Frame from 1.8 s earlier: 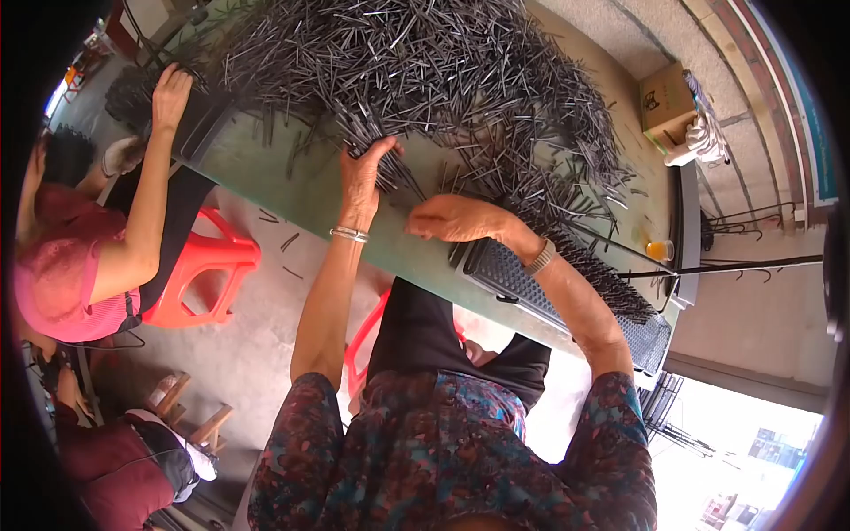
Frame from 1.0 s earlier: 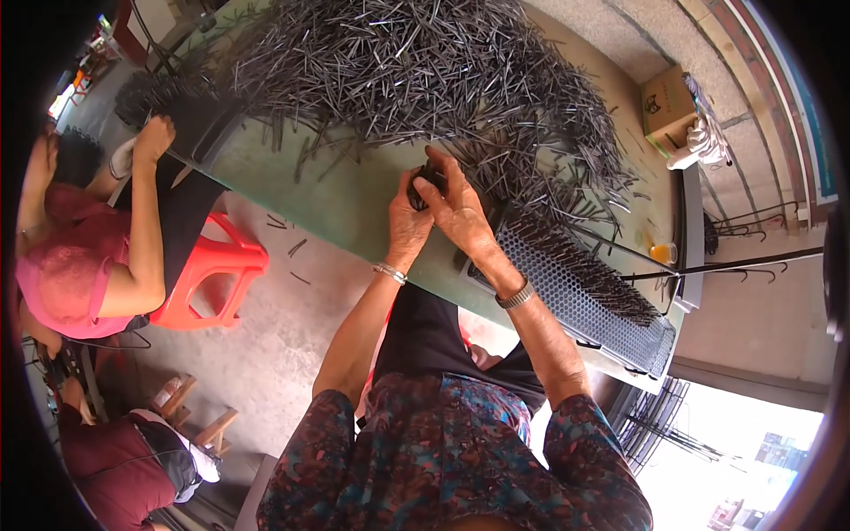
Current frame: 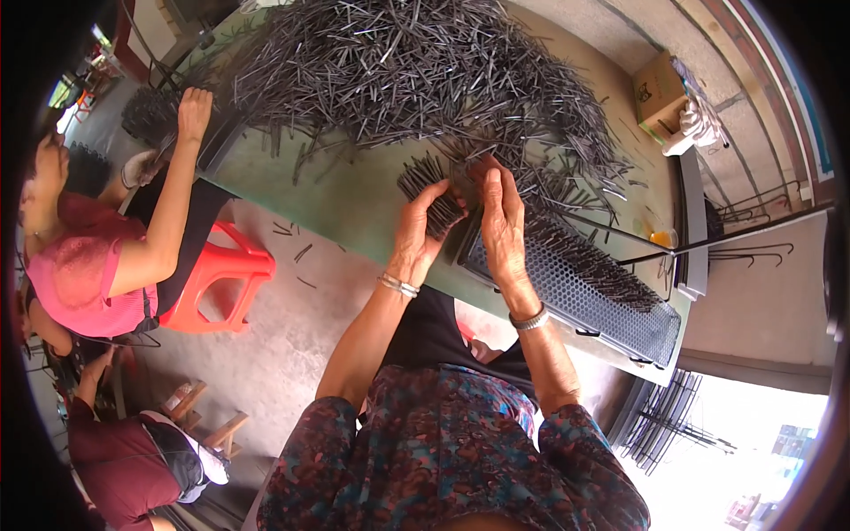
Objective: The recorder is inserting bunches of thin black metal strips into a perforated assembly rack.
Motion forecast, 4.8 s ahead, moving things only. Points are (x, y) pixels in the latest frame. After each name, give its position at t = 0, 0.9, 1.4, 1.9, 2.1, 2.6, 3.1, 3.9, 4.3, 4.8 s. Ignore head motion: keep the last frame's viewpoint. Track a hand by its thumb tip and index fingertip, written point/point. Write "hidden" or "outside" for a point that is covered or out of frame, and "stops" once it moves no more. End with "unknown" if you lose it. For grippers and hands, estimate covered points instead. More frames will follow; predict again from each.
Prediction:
bundle of thin black metal strips: (432, 195) (484, 271) (469, 275) (461, 279) (464, 283) (467, 284) (469, 285) (474, 286) (463, 282) (468, 288)
left hand: (444, 184)/(450, 184) (506, 272)/(510, 269) (490, 271)/(489, 267) (478, 276)/(481, 277) (481, 281)/(486, 282) (482, 283)/(487, 282) (484, 284)/(489, 283) (498, 285)/(497, 277) (486, 278)/(485, 277) (488, 287)/(489, 289)
right hand: (495, 172)/(481, 160) (520, 254)/(519, 250) (535, 262)/(534, 258) (526, 211)/(530, 209) (523, 209)/(526, 208) (510, 212)/(514, 203) (512, 211)/(513, 201) (508, 259)/(502, 257) (531, 247)/(529, 244) (539, 216)/(544, 216)

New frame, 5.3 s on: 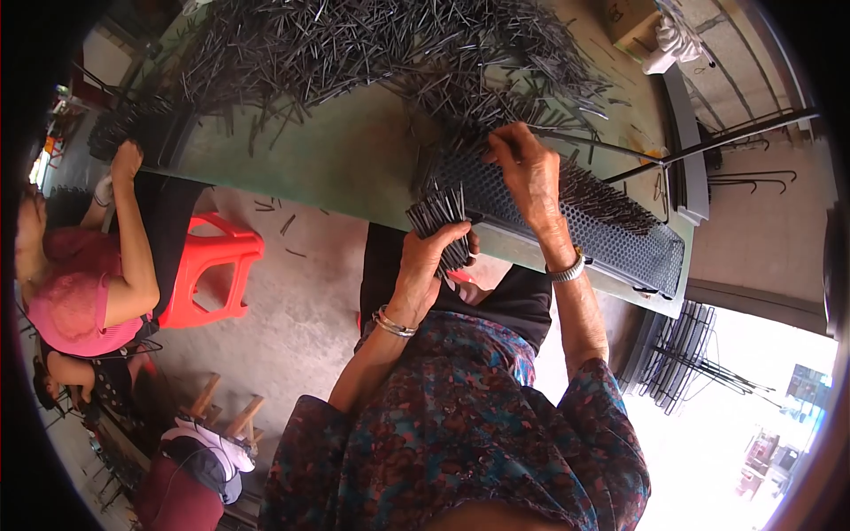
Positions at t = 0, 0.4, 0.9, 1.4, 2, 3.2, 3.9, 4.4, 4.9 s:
left hand: (464, 225)/(467, 227) (467, 223)/(468, 226) (471, 220)/(473, 220) (472, 217)/(475, 211) (472, 216)/(475, 214) (475, 217)/(477, 218) (480, 220)/(483, 218) (474, 224)/(476, 225) (477, 226)/(478, 228)
right hand: (496, 139)/(497, 137) (488, 144)/(491, 135) (484, 153)/(489, 135) (478, 193)/(474, 184) (524, 145)/(526, 142) (480, 179)/(483, 169) (496, 190)/(491, 187) (539, 146)/(539, 142) (526, 155)/(528, 147)

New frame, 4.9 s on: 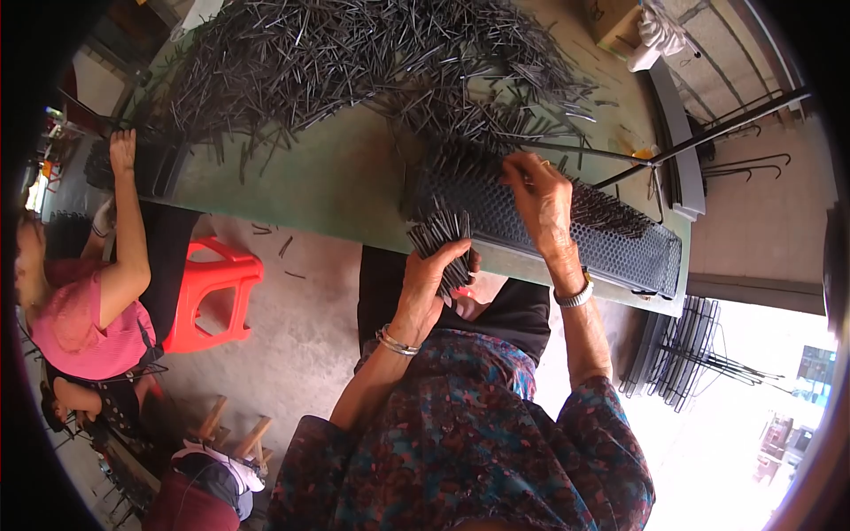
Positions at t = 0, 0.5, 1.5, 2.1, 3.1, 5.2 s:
bundle of thin black metal strips: (445, 244) (445, 240) (449, 242) (451, 245) (459, 248) (475, 248)
left hand: (466, 242)/(467, 244) (469, 236)/(470, 238) (470, 235)/(472, 233) (472, 238)/(475, 238) (481, 243)/(484, 246) (498, 242)/(500, 250)
right hand: (511, 167)/(512, 159) (504, 177)/(506, 162) (487, 222)/(484, 218) (528, 192)/(521, 188) (536, 170)/(536, 161) (533, 183)/(534, 170)

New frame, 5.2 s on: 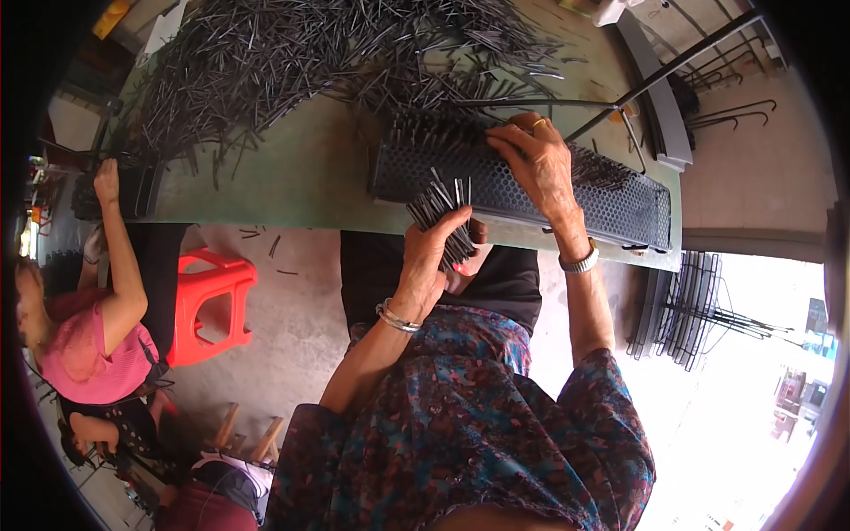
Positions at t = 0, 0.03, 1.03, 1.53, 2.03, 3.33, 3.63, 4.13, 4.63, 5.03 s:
bundle of thin black metal strips: (445, 218) (445, 217) (450, 219) (450, 218) (450, 219) (451, 217) (459, 221) (460, 226) stops
left hand: (467, 208)/(471, 217) (467, 208)/(471, 217) (472, 211)/(477, 207) (473, 211)/(472, 215) (472, 210)/(471, 216) (474, 206)/(476, 208) (478, 213)/(482, 221) (481, 219)/(482, 223) (485, 225)/(488, 228) (485, 226)/(486, 231)
right hand: (498, 145)/(497, 132) (497, 146)/(495, 131) (494, 188)/(490, 182) (525, 135)/(525, 131) (506, 136)/(505, 127) (549, 158)/(545, 155) (547, 147)/(547, 141) (545, 150)/(549, 146) (543, 150)/(546, 148) (530, 153)/(531, 149)

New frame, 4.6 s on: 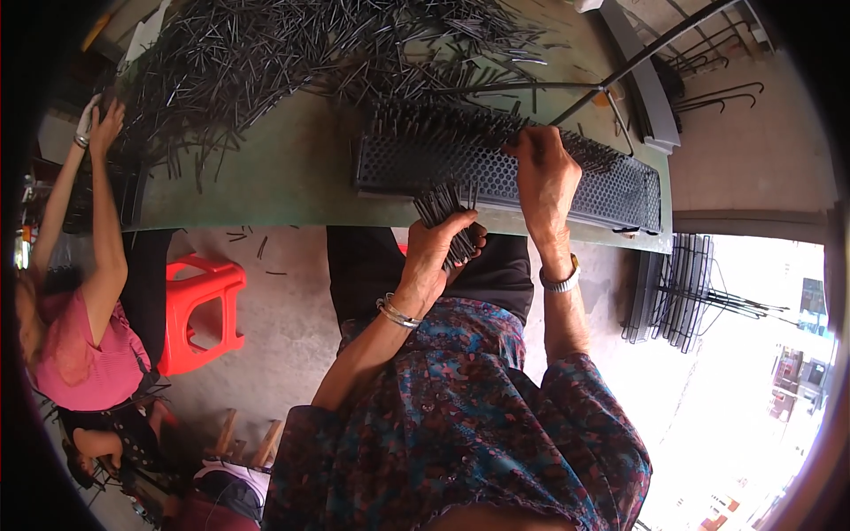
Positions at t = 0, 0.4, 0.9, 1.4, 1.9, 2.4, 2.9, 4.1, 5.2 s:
bundle of thin black metal strips: (449, 218) (448, 219) (446, 220) (429, 214) (384, 211) (375, 214) (374, 210) (378, 214) (385, 207)
left hand: (470, 213)/(473, 216) (469, 214)/(471, 219) (467, 211)/(470, 216) (453, 208)/(457, 210) (403, 200)/(410, 195) (392, 198)/(400, 200) (391, 195)/(398, 197) (394, 199)/(401, 194) (403, 192)/(408, 193)
right hand: (526, 134)/(528, 132) (512, 137)/(513, 134) (487, 159)/(491, 145) (461, 185)/(458, 185) (436, 120)/(437, 120) (409, 111)/(411, 108) (396, 125)/(395, 113) (428, 111)/(429, 107) (411, 121)/(409, 111)

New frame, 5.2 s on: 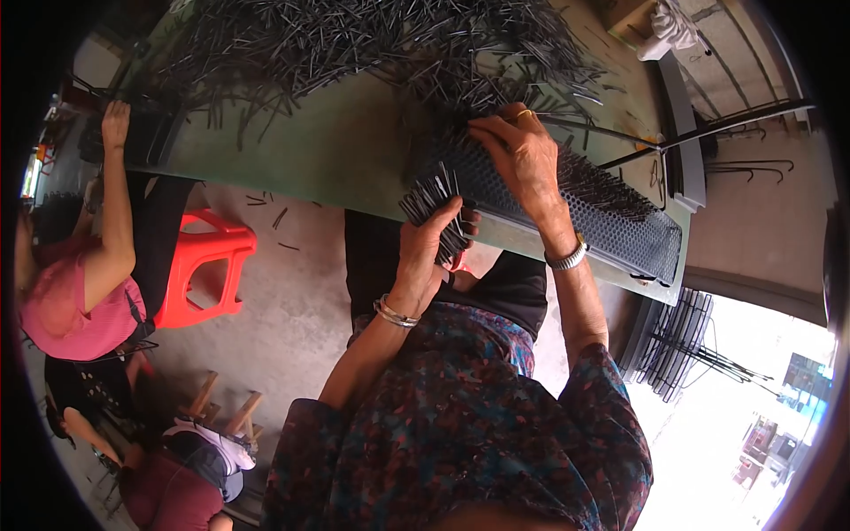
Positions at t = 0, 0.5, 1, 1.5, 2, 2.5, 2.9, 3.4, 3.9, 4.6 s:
bundle of thin black metal strips: (436, 208) (439, 210) (440, 211) (446, 219) (449, 220) (442, 219) (440, 218) (446, 218) (451, 219) (454, 217)
left hand: (458, 199)/(460, 200) (459, 200)/(460, 201) (461, 200)/(463, 204) (472, 205)/(473, 202) (475, 209)/(475, 204) (466, 201)/(468, 204) (463, 200)/(464, 202) (466, 200)/(469, 203) (473, 203)/(475, 203) (479, 204)/(480, 200)
right hand: (482, 133)/(482, 123) (476, 135)/(476, 126) (469, 131)/(476, 118) (469, 189)/(467, 185) (480, 183)/(475, 178) (517, 132)/(520, 128) (506, 132)/(509, 127) (489, 134)/(489, 125) (487, 167)/(489, 147) (492, 189)/(488, 187)

